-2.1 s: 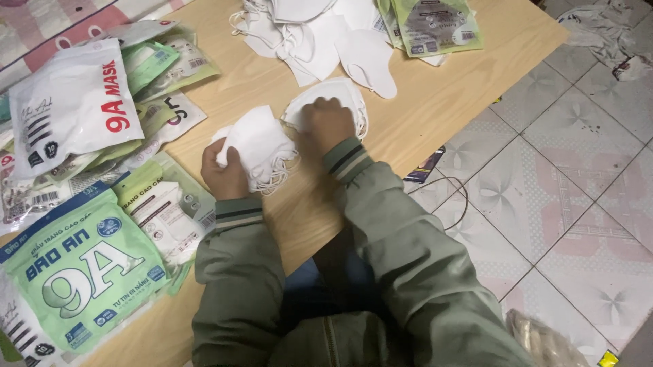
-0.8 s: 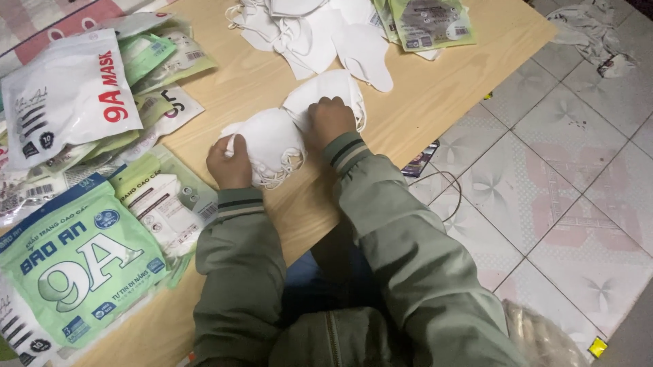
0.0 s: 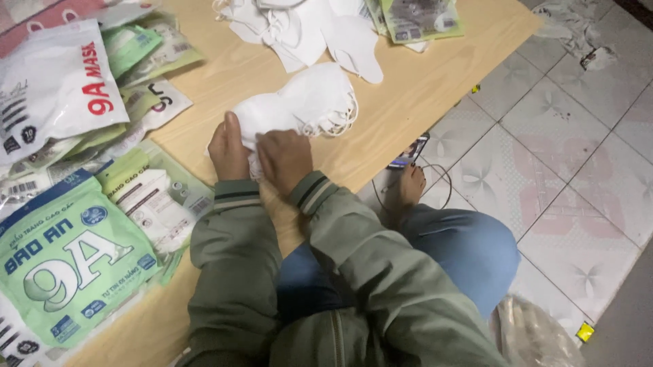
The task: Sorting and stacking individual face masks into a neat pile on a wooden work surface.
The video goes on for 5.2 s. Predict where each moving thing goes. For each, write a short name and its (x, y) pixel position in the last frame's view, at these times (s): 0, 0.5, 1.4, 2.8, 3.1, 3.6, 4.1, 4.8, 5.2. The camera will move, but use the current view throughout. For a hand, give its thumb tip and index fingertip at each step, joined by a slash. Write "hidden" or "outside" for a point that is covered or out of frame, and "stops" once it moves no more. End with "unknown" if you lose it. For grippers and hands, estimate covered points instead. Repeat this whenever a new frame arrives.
white face mask: (260, 120) (255, 121) (247, 120) hidden hidden hidden hidden hidden hidden
white face mask: (318, 97) (318, 97) (318, 97) (250, 126) (263, 129) (263, 129) (263, 129) hidden hidden
white face mask: hidden hidden hidden (323, 92) (323, 92) (316, 95) (311, 96) (253, 132) (255, 132)
left hand: (228, 119)/(240, 121) (234, 126)/(232, 120) (222, 132)/(225, 124) (234, 125)/(227, 122) (237, 135)/(196, 113) (243, 137)/(241, 128) (244, 135)/(243, 128) (235, 134)/(231, 131) (240, 134)/(204, 112)
right hand: (257, 148)/(260, 142) (258, 148)/(256, 135) (260, 142)/(258, 131) (268, 120)/(261, 114) (310, 110)/(303, 108) (310, 98)/(314, 91) (325, 104)/(321, 99) (281, 119)/(276, 111) (316, 112)/(312, 107)

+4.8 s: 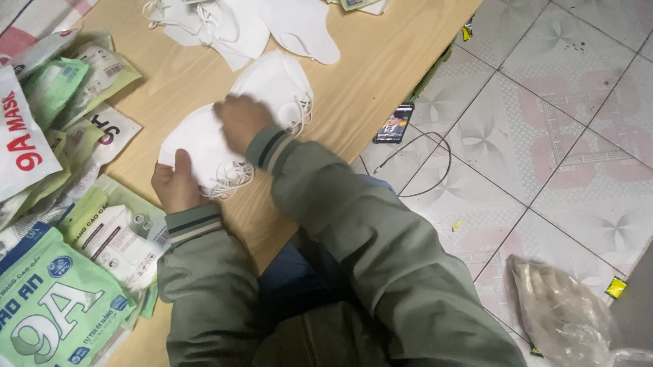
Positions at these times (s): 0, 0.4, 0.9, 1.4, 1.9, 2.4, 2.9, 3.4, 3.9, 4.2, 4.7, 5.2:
white face mask: (271, 87) (264, 83) (209, 130) (209, 144) (211, 146) hidden hidden hidden hidden hidden hidden hidden
white face mask: hidden hidden (273, 84) (273, 84) (269, 88) (208, 138) (215, 145) (215, 145) hidden hidden hidden hidden
white face mask: hidden hidden hidden hidden hidden (268, 92) (263, 82) (227, 83) (204, 142) (210, 145) (202, 141) hidden
white face mask: hidden hidden hidden hidden hidden hidden hidden hidden (268, 86) (268, 86) (256, 79) (205, 142)
left hand: (181, 152)/(179, 148) (188, 151)/(139, 137) (153, 143)/(194, 142) (178, 152)/(183, 150) (187, 152)/(176, 141) (180, 153)/(188, 153) (180, 152)/(179, 147) (172, 144)/(189, 145) (185, 149)/(190, 150) (181, 148)/(175, 150) (163, 145)/(156, 138) (160, 139)/(184, 129)
right hand: (227, 126)/(221, 117) (268, 108)/(264, 103) (223, 123)/(220, 117) (257, 116)/(248, 105) (252, 99)/(248, 94) (192, 166)/(193, 152) (265, 113)/(264, 110) (255, 81)/(242, 79) (211, 147)/(213, 153) (267, 113)/(261, 102) (262, 91)/(257, 85) (214, 142)/(208, 139)

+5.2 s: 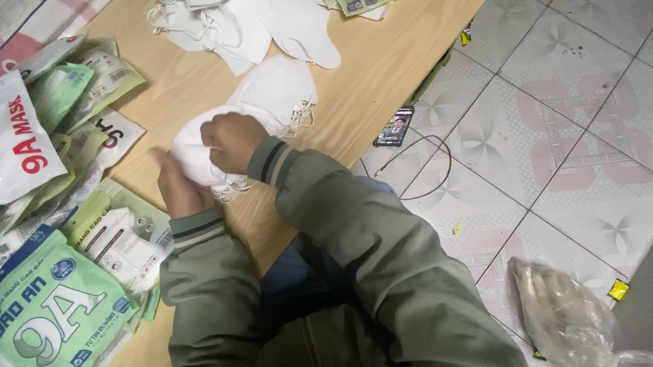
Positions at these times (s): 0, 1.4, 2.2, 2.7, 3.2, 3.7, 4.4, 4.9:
white face mask: (273, 91) (210, 149) (215, 150) hidden hidden hidden hidden hidden
white face mask: hidden (272, 88) (226, 81) (204, 142) (217, 143) stops
left hand: (162, 143)/(185, 133) (191, 154)/(176, 140) (180, 146)/(192, 147) (187, 155)/(186, 150) (192, 154)/(173, 140) (192, 155)/(193, 147) stops
right hand: (215, 147)/(209, 143) (227, 123)/(223, 118) (233, 103)/(230, 96) (228, 128)/(223, 122) (265, 119)/(262, 117) (265, 119)/(263, 117) (269, 116)/(268, 116) (275, 113)/(272, 111)

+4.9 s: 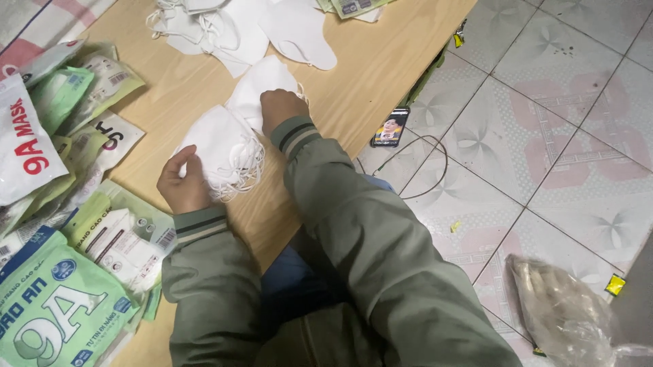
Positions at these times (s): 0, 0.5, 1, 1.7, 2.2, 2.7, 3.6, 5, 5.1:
white face mask: (261, 89) (208, 128) (210, 143) (215, 143) hidden hidden hidden hidden hidden
white face mask: hidden (263, 93) (263, 93) (252, 82) (203, 139) (208, 141) hidden hidden hidden
white face mask: hidden hidden hidden hidden (263, 95) (257, 93) (193, 130) (209, 139) (209, 139)
white face mask: hidden hidden hidden hidden hidden hidden (267, 88) (251, 75) (244, 56)
left hand: (191, 157)/(191, 148) (156, 142)/(195, 142) (186, 156)/(181, 150) (189, 156)/(187, 147) (188, 146)/(188, 143) (185, 150)/(186, 147) (175, 148)/(180, 146) (189, 152)/(186, 138) (189, 150)/(187, 140)
right hand: (271, 115)/(269, 113) (213, 134)/(211, 132) (261, 117)/(257, 106) (264, 97)/(265, 95) (213, 149)/(215, 150) (273, 88)/(281, 76) (212, 113)/(212, 107) (271, 77)/(272, 68) (264, 63)/(265, 57)

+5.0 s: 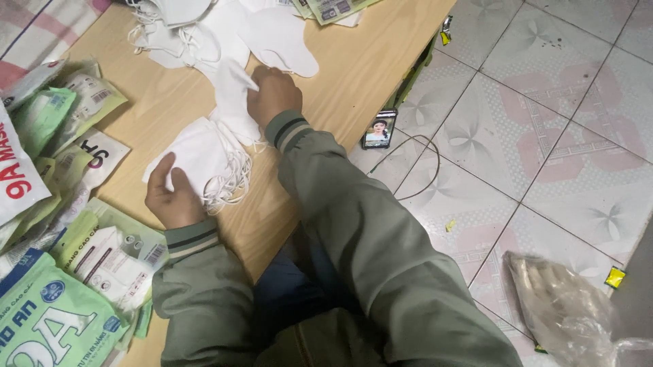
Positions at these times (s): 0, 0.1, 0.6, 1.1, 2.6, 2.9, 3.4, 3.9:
white face mask: (233, 90) (223, 71) (171, 156) (189, 154) hidden hidden hidden hidden
white face mask: hidden hidden (248, 103) (240, 107) (195, 159) (195, 159) hidden hidden
white face mask: hidden hidden hidden hidden (236, 93) (196, 87) (187, 158) (159, 158)
white face mask: hidden hidden hidden hidden hidden hidden (233, 115) (228, 82)
left hand: (174, 170)/(170, 156) (173, 168)/(171, 158) (161, 162)/(166, 157) (177, 166)/(153, 162) (179, 166)/(125, 160) (161, 160)/(174, 157) (170, 161)/(166, 158) (150, 172)/(128, 169)
right hand: (254, 90)/(255, 81) (244, 77)/(245, 71) (184, 152)/(199, 142) (256, 109)/(260, 95) (260, 84)/(263, 74) (220, 83)/(224, 80) (238, 101)/(243, 91) (247, 81)/(249, 72)

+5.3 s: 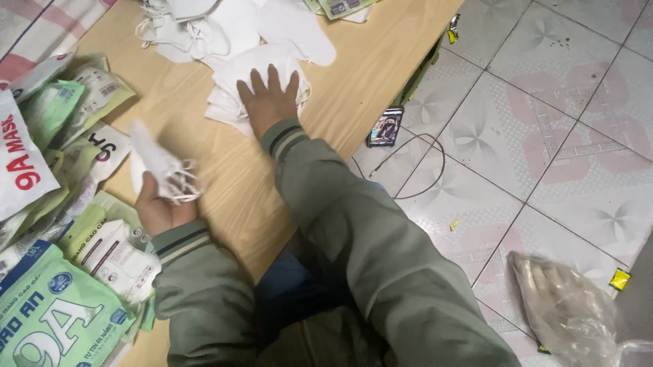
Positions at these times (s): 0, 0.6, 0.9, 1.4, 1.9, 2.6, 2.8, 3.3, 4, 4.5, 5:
white face mask: (159, 161) (196, 155) (203, 159) hidden hidden hidden hidden hidden hidden hidden hidden
white face mask: hidden (247, 71) (187, 106) (188, 164) (207, 162) hidden hidden hidden hidden hidden hidden
white face mask: hidden hidden hidden (256, 77) (250, 74) (184, 160) (197, 163) (208, 163) hidden hidden hidden
white face mask: hidden hidden hidden hidden hidden (258, 76) (258, 76) (249, 73) (200, 161) (209, 161) (209, 161)
left hand: (150, 170)/(155, 160) (185, 168)/(145, 154) (180, 167)/(176, 157) (171, 170)/(152, 165) (188, 169)/(180, 157) (176, 173)/(168, 170) (183, 163)/(154, 156) (181, 167)/(182, 159) (184, 166)/(146, 154) (181, 165)/(151, 150) (188, 169)/(188, 157)
right hand: (256, 116)/(238, 84) (283, 96)/(272, 95) (216, 121)/(208, 116) (203, 158)/(196, 151) (264, 103)/(255, 93) (184, 174)/(189, 166) (227, 118)/(222, 109) (251, 103)/(246, 101) (240, 112)/(237, 102) (254, 100)/(257, 91) (263, 103)/(258, 93)

